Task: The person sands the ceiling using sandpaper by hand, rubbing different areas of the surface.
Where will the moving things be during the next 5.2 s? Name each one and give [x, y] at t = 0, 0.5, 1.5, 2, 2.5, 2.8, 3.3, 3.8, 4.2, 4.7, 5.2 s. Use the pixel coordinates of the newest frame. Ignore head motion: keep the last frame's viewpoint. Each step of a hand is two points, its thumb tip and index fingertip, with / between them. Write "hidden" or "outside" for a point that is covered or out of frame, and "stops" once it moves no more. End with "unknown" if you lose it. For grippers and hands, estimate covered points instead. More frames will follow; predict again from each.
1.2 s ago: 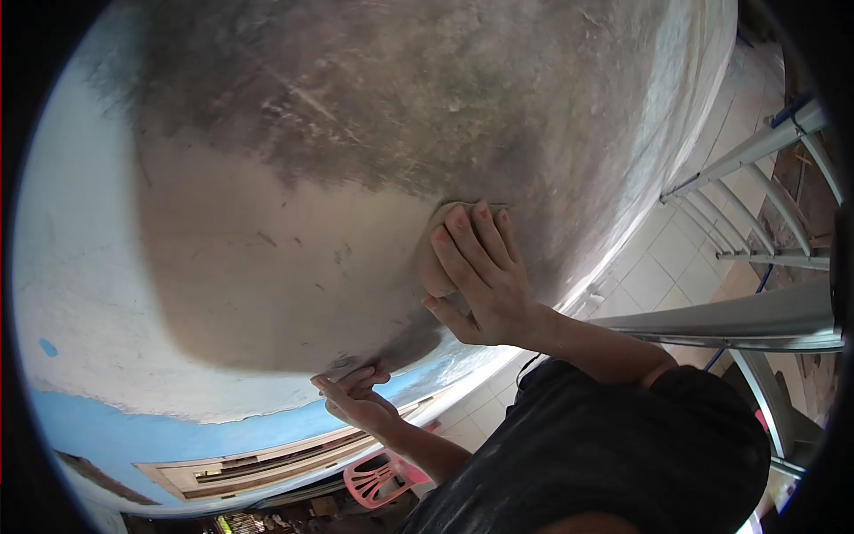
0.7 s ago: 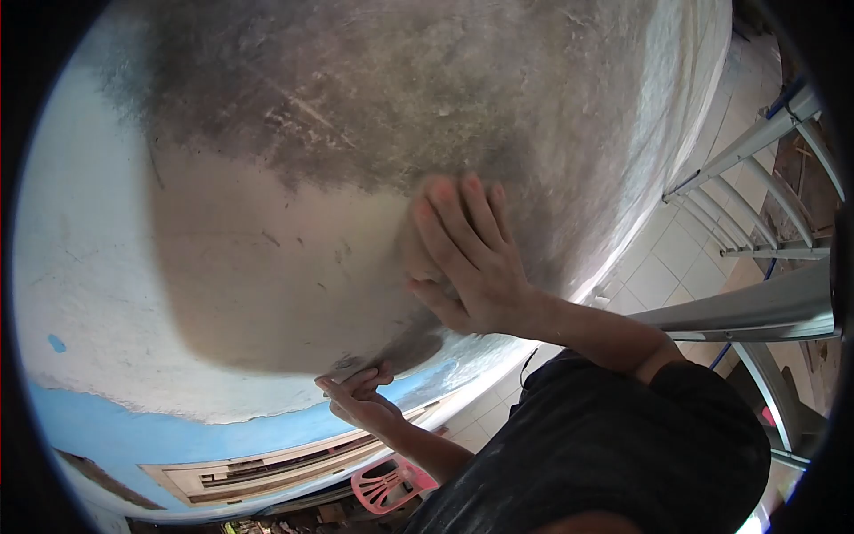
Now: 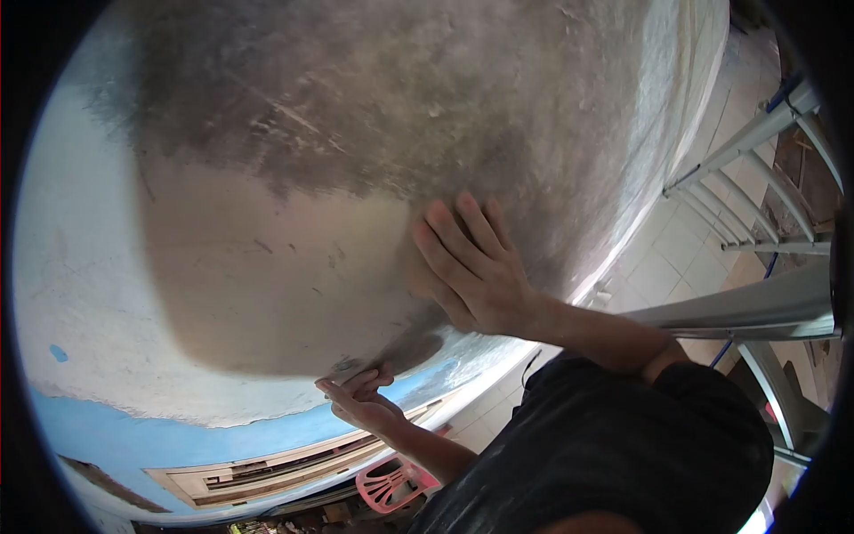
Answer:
folded sandpaper sheet: [444, 247] [479, 159] [531, 207] [607, 85] [565, 137] [592, 92] [536, 212] [531, 239] [549, 278] [548, 323] [486, 220]
left hand: [313, 389]/[370, 378] [312, 388]/[370, 376] [312, 388]/[372, 379] [306, 388]/[368, 381] [310, 387]/[368, 381] [309, 387]/[364, 381] [311, 387]/[364, 372] [312, 387]/[365, 371] [522, 318]/[511, 298] [547, 323]/[542, 309] [395, 357]/[403, 342]
right hand: [429, 281]/[416, 230] [459, 210]/[471, 138] [515, 240]/[541, 185] [565, 130]/[607, 91] [529, 196]/[574, 129] [549, 133]/[600, 90] [510, 252]/[547, 192] [539, 268]/[532, 231] [572, 251]/[545, 258] [543, 323]/[523, 303] [488, 254]/[474, 179]

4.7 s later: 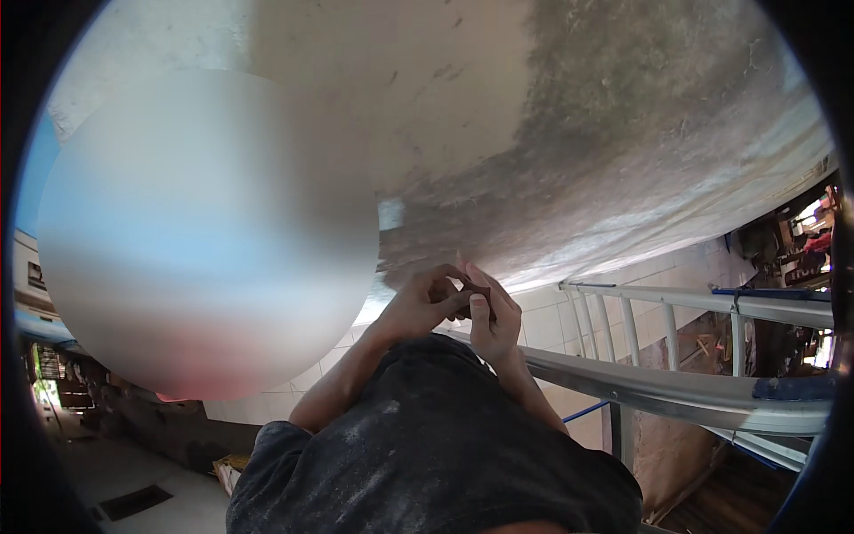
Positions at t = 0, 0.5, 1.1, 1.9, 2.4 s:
folded sandpaper sheet: [474, 295] [576, 171] hidden hidden [541, 176]
left hand: [469, 296]/[466, 283] [338, 225]/[347, 218] [300, 211]/[332, 222] [352, 144]/outside [472, 180]/[546, 85]
right hand: [477, 291]/[473, 262] [570, 192]/[581, 142] unknown

